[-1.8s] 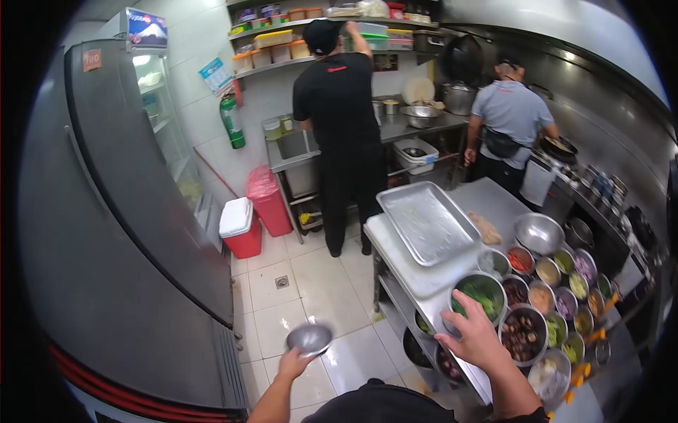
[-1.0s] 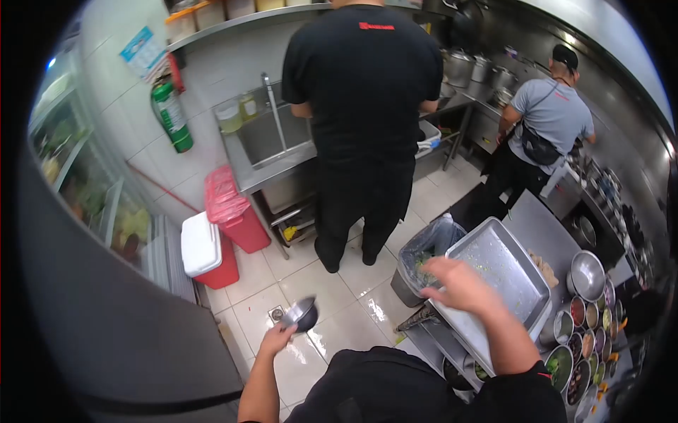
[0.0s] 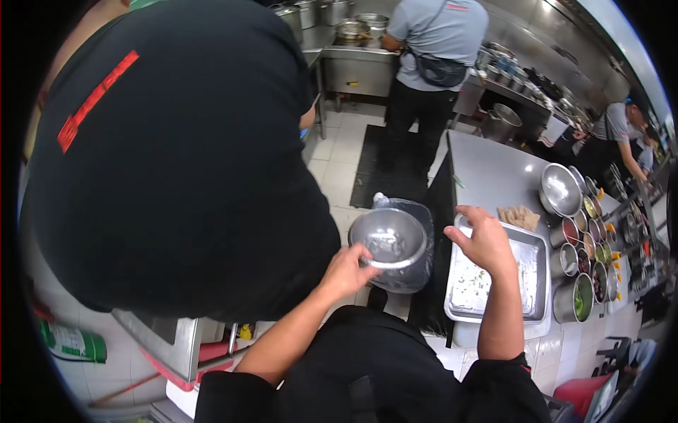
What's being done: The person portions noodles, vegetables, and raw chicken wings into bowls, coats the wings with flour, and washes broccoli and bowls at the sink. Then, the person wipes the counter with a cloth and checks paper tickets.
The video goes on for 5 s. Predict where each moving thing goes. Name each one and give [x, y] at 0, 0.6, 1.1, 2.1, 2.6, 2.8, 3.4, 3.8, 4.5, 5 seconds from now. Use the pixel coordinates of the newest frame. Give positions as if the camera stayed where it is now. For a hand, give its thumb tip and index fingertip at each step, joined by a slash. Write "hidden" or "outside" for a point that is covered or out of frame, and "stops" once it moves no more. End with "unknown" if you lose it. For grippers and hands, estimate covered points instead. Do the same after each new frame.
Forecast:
small steel bowl: [388, 239] [380, 118] [347, 98] [258, 81] [223, 79] [223, 75] [223, 117] [227, 125] [226, 111] [224, 110]
steel canister of raw chicken: hidden hidden [183, 114] [183, 114] [183, 114] [183, 114] [184, 104] [181, 109] [203, 102] [203, 102]
left hand: [379, 271]/[367, 257] [384, 131]/[368, 130] [345, 99]/[335, 103] unknown
right hand: [451, 231]/[463, 211] [495, 204]/[503, 194] [456, 181]/[463, 177] unknown

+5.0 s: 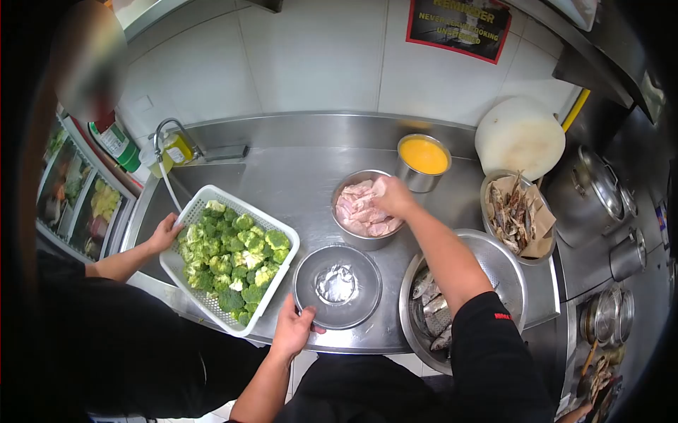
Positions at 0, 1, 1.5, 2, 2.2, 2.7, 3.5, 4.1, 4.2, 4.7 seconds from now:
small steel bowl: [337, 287] [325, 264] [310, 280] [315, 280] [315, 282] [313, 288] [302, 303] [311, 293] stops
raw chicken wings: [369, 199] [317, 254] [308, 280] [314, 277] [314, 279] [312, 286] [301, 302] [310, 292] stops
handful of raw chicken wings: hidden hidden hidden hidden [392, 183] [381, 186] [383, 176] [367, 210] [368, 212] [375, 216]
left hand: [312, 307]/[311, 296] [312, 286]/[301, 267] [297, 304]/[287, 286] [298, 303]/[290, 284] [297, 305]/[292, 286] [295, 310]/[290, 292] [288, 325]/[283, 309] [295, 315]/[290, 298] [296, 314]/[288, 297] [295, 314]/[284, 294]
right hand: [375, 200]/[378, 180] [317, 237]/[314, 225] [377, 220]/[368, 205] [374, 212]/[375, 193] [384, 195]/[385, 186] [380, 192]/[379, 186] [388, 167]/[387, 168] [365, 220]/[376, 204] [367, 219]/[374, 203] [369, 203]/[364, 199]

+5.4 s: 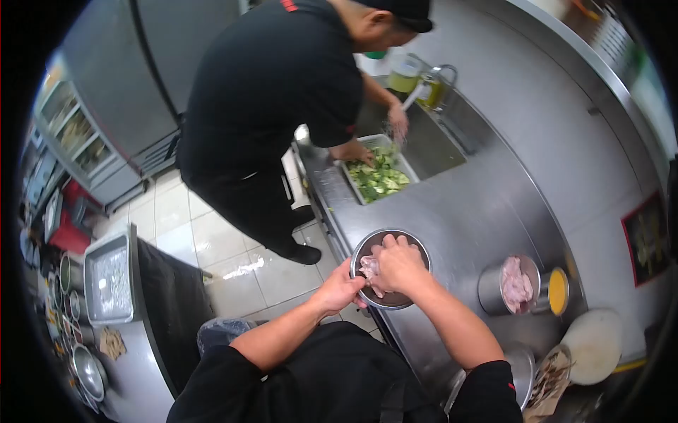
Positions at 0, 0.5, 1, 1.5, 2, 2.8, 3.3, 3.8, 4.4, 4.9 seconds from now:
small steel bowl: [390, 269] [238, 252] [205, 241] [181, 244] [171, 246] [110, 185] [130, 139] [109, 151] [80, 176] [61, 196]
raw chicken wings: [374, 270] [240, 256] [213, 251] [183, 248] [168, 245] [110, 189] [131, 141] [109, 155] [79, 179] [61, 195]
left hand: [367, 280]/[370, 261] [227, 270]/[224, 251] [200, 261]/[196, 252] [178, 261]/[169, 254] [170, 267]/[166, 257] [109, 200]/[107, 195] [122, 150]/[124, 146] [105, 159]/[105, 159] [78, 182]/[78, 186] [61, 200]/[61, 204]
right hand: [379, 275]/[381, 254] [236, 244]/[236, 240] [198, 252]/[200, 246] [175, 244]/[173, 244] [154, 238]/[152, 238] [117, 184]/[105, 174] [133, 130]/[134, 128] [118, 150]/[109, 155] [84, 171]/[82, 172] [61, 187]/[59, 189]

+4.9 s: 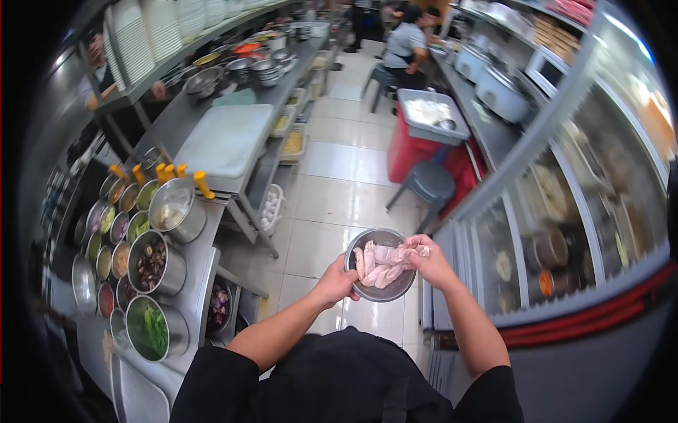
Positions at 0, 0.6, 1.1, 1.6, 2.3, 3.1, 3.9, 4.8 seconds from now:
small steel bowl: [379, 264] [331, 112] [335, 69] [316, 37] [306, 40] [308, 20] stops
raw chicken wings: [381, 264] [331, 113] [335, 69] [315, 38] [306, 40] [308, 20] stops
left hand: [358, 274]/[361, 257] [320, 119]/[323, 118] [327, 74]/[328, 74] [314, 41]/[313, 40] [308, 40]/[302, 42] [309, 21]/[304, 22] stops
right hand: [407, 256]/[406, 245] [365, 97]/[366, 93] [406, 48]/[405, 50] [337, 21]/[337, 23] [316, 28]/[317, 29] [312, 35]/[309, 36] [306, 23]/[301, 19] [314, 23]/[305, 22]

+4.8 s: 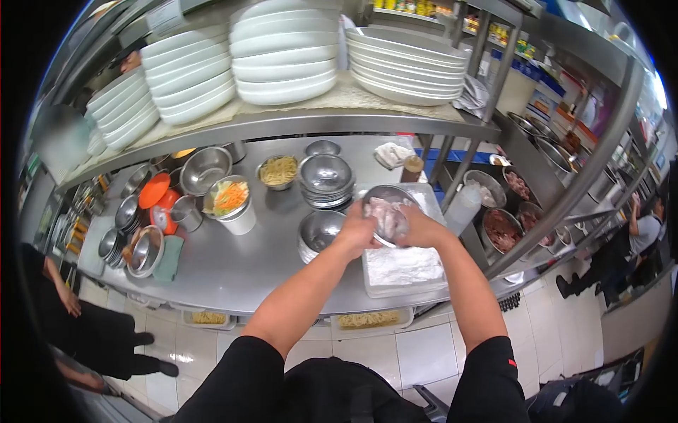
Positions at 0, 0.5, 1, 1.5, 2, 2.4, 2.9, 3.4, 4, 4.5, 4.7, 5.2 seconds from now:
small steel bowl: [388, 216] [368, 218] [279, 224] [140, 361] outside [110, 416] hidden hidden hidden hidden hidden [46, 223]
raw chicken wings: [386, 218] [376, 210] [291, 216] [154, 353] outside hidden hidden hidden hidden hidden [39, 273] [56, 219]
left hand: [377, 218]/[370, 201] [358, 218]/[347, 198] [280, 234]/[268, 211] [151, 363]/[140, 354] outside unknown
right hand: [398, 245]/[401, 211] [381, 232]/[389, 200] [308, 238]/[300, 199] [178, 355]/[147, 337] outside outside/[108, 415] unknown

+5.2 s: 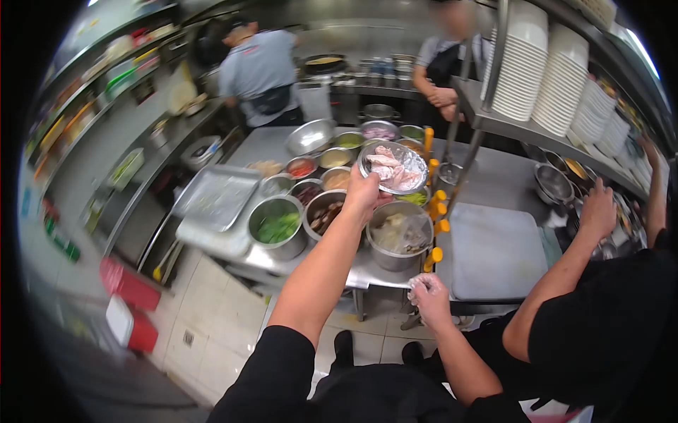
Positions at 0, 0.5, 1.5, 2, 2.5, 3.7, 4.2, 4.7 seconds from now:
small steel bowl: [393, 167] [470, 154] [417, 161] [417, 161] [417, 161] hidden hidden hidden
raw chicken wings: [391, 168] [473, 158] hidden hidden hidden hidden hidden hidden
left hand: [377, 175]/[371, 161] [467, 155]/[464, 150] [354, 117]/[359, 116] [159, 280]/[163, 280] [138, 301]/[143, 303] [102, 203]/[101, 199] [100, 205]/[103, 209] [101, 205]/[107, 205]
right hand: [413, 281]/[412, 282] [462, 295]/[460, 296] [427, 298]/[429, 296] [245, 233]/[249, 229] [130, 202]/[131, 201] [110, 201]/[113, 201] [100, 207]/[102, 208] [102, 207]/[105, 210]

